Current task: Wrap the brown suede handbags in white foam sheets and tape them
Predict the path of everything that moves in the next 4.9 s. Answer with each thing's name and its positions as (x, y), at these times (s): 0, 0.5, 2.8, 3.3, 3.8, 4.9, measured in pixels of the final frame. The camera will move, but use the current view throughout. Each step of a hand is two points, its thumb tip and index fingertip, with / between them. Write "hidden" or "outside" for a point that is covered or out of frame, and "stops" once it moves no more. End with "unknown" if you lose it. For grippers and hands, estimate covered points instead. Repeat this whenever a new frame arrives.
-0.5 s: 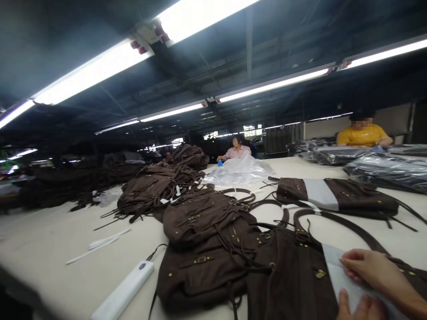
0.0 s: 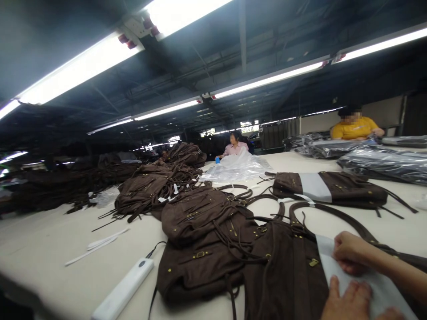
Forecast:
brown suede handbag with white foam band: (330, 283) (338, 291) (411, 305) outside outside outside
right hand: (336, 256)/(336, 257) (339, 254)/(338, 251) outside unknown

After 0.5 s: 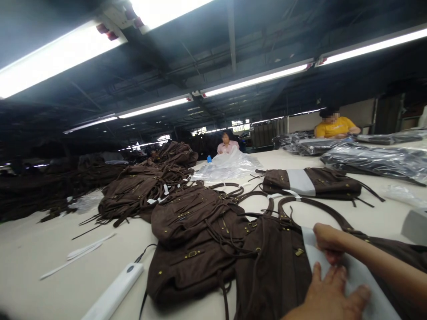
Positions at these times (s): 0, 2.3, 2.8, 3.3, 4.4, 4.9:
brown suede handbag with white foam band: (320, 276) (378, 281) (399, 291) (398, 319) (352, 314) (343, 319)
right hand: (322, 243)/(320, 240) outside outside outside outside outside

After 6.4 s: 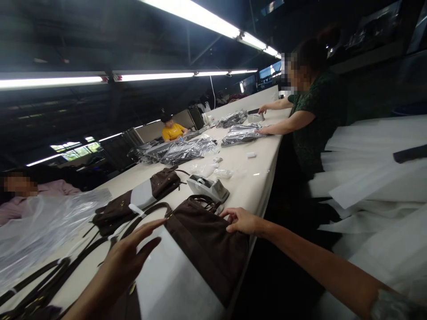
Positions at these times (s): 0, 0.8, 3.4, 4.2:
brown suede handbag with white foam band: (177, 267) (195, 244) (170, 275) (171, 275)
left hand: (169, 230)/(176, 212) (197, 208)/(201, 209) outside outside
right hand: (229, 231)/(218, 221) (200, 208)/(193, 208) (227, 210)/(227, 209) outside

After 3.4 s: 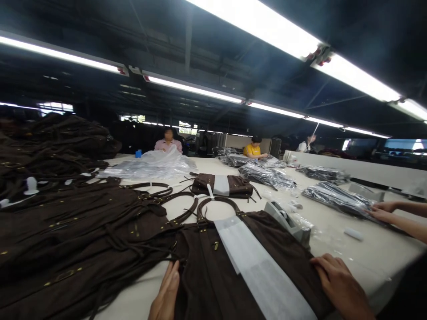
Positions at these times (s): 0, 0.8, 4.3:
brown suede handbag with white foam band: (247, 267) (250, 268) (261, 282)
left hand: (173, 272)/(180, 261) (174, 261)/(171, 253) (190, 250)/(195, 252)
right hand: (317, 266)/(311, 265) (179, 274)/(191, 236) outside

